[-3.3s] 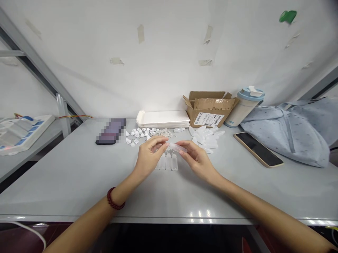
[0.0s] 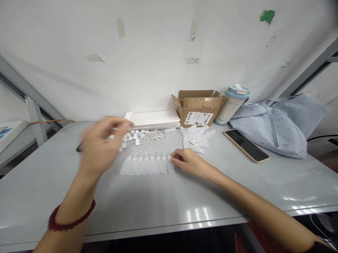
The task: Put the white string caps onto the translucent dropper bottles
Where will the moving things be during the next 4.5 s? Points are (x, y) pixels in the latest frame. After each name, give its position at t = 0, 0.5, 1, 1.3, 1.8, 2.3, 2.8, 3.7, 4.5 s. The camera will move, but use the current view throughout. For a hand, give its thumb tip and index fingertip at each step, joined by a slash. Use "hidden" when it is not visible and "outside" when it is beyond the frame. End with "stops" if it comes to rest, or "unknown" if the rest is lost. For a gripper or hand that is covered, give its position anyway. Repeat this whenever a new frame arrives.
translucent dropper bottle: hidden hidden (181, 141) (169, 145) (171, 145) (172, 147) (172, 149) (171, 151) (177, 163)
white string cap: hidden hidden (155, 130) (160, 142) (166, 144) (170, 143) (173, 142) (173, 145) (175, 154)
left hand: (141, 130)/(143, 130) (154, 137)/(158, 139) (157, 130)/(154, 128) (163, 141)/(160, 139) (167, 143)/(166, 142) (170, 144)/(170, 143) (173, 153)/(174, 143) (176, 159)/(177, 145) (178, 171)/(179, 155)
right hand: (173, 158)/(173, 162) (182, 143)/(184, 141) (179, 143)/(179, 140) (173, 149)/(171, 142) (172, 151)/(170, 144) (173, 152)/(169, 142) (173, 146)/(169, 142) (172, 148)/(171, 148) (177, 154)/(182, 163)

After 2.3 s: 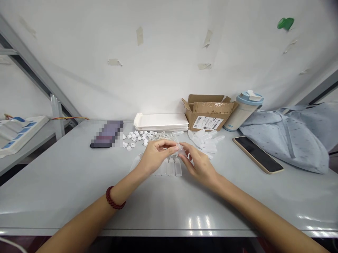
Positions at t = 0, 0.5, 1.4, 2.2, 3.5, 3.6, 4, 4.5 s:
translucent dropper bottle: (181, 150) (180, 152) (179, 154) (184, 166) stops
white string cap: (178, 145) (181, 145) (181, 148) (182, 157) (187, 158) (187, 158) (185, 158) (183, 160)
left hand: (180, 147)/(179, 146) (181, 155)/(183, 146) (184, 162)/(186, 148) (185, 175)/(187, 158) (185, 176)/(189, 159) (185, 177)/(188, 157) (187, 179)/(188, 157) (156, 137)/(159, 138)
right hand: (181, 155)/(178, 144) (182, 149)/(178, 145) (181, 151)/(179, 151) (184, 157)/(190, 167) (188, 165)/(187, 159) (188, 165)/(187, 159) (188, 160)/(188, 158) (192, 145)/(192, 148)

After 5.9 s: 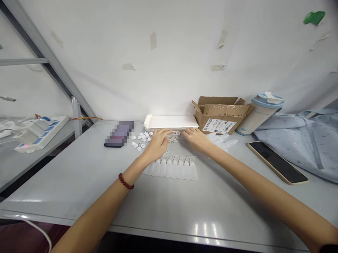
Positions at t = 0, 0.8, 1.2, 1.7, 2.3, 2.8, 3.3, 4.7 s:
translucent dropper bottle: (183, 136) (207, 152) (200, 149) (195, 151) (195, 150) (195, 150) (195, 151) (197, 160)
white string cap: hidden (165, 135) (172, 137) (184, 144) (184, 144) (185, 145) (183, 143) (188, 157)
left hand: (167, 137)/(175, 133) (161, 138)/(170, 139) (171, 138)/(172, 135) (180, 145)/(181, 141) (179, 146)/(181, 143) (180, 147)/(181, 144) (177, 143)/(179, 140) (192, 160)/(189, 159)
right hand: (189, 137)/(184, 137) (205, 152)/(203, 148) (201, 154)/(206, 156) (198, 157)/(202, 158) (199, 157)/(202, 157) (199, 157)/(203, 156) (200, 157)/(203, 157) (198, 163)/(200, 162)

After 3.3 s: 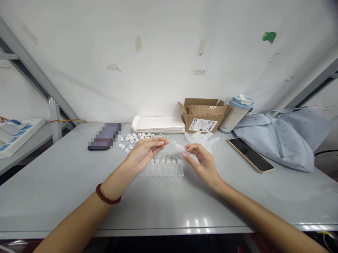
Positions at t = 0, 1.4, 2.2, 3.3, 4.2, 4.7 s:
translucent dropper bottle: (180, 148) (181, 156) (184, 157) (181, 161) (182, 157) (182, 163)
white string cap: (170, 142) (174, 155) (173, 155) (176, 156) (181, 152) (186, 153)
left hand: (164, 142)/(165, 139) (177, 157)/(175, 156) (176, 152)/(173, 166) (179, 154)/(171, 169) (177, 154)/(177, 156) (184, 169)/(188, 152)
right hand: (185, 154)/(188, 153) (183, 160)/(185, 159) (188, 161)/(187, 163) (183, 165)/(178, 154) (182, 156)/(178, 153) (182, 156)/(179, 156)

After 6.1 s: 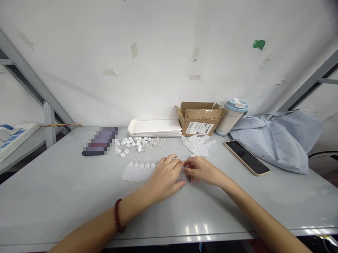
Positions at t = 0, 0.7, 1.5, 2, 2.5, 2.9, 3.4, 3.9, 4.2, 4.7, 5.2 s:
translucent dropper bottle: hidden hidden (195, 157) (195, 157) (195, 156) (194, 155) (181, 153) (177, 158) (178, 155) (180, 157) (181, 158)
white string cap: hidden hidden hidden (145, 140) (143, 134) (158, 141) (167, 151) (171, 153) (173, 151) (178, 153) (178, 154)
left hand: (185, 182)/(185, 168) (185, 182)/(185, 167) (140, 142)/(143, 143) (143, 142)/(145, 145) (142, 134)/(143, 136) (155, 143)/(158, 143) (165, 152)/(168, 154) (169, 153)/(171, 153) (172, 154)/(174, 152) (173, 158)/(180, 154) (173, 159)/(181, 155)
right hand: (183, 170)/(182, 172) (183, 168)/(182, 170) (197, 155)/(195, 154) (198, 157)/(196, 154) (200, 160)/(196, 157) (197, 158)/(192, 151) (185, 156)/(187, 156) (180, 161)/(182, 162) (182, 159)/(184, 159) (179, 161)/(177, 151) (180, 160)/(180, 154)

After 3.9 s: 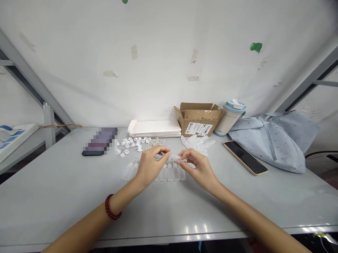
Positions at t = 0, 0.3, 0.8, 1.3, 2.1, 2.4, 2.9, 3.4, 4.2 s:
translucent dropper bottle: (177, 158) (178, 155) (180, 157) (181, 158) (178, 161) (183, 166) (184, 164) (188, 171) (187, 171)
white string cap: (171, 153) (172, 152) (177, 153) (178, 155) (180, 156) (184, 155) (183, 155) (187, 161) (187, 161)
left hand: (169, 153)/(171, 153) (171, 154)/(174, 152) (172, 158)/(179, 154) (172, 159)/(180, 155) (176, 163)/(184, 156) (184, 166)/(186, 156) (185, 169)/(187, 155) (190, 177)/(189, 163) (189, 180)/(188, 164)
right hand: (179, 161)/(182, 162) (181, 159)/(184, 159) (179, 161)/(177, 151) (179, 160)/(180, 154) (181, 157)/(185, 155) (181, 155)/(186, 156) (183, 155)/(183, 157) (192, 164)/(187, 166) (192, 164)/(188, 165)

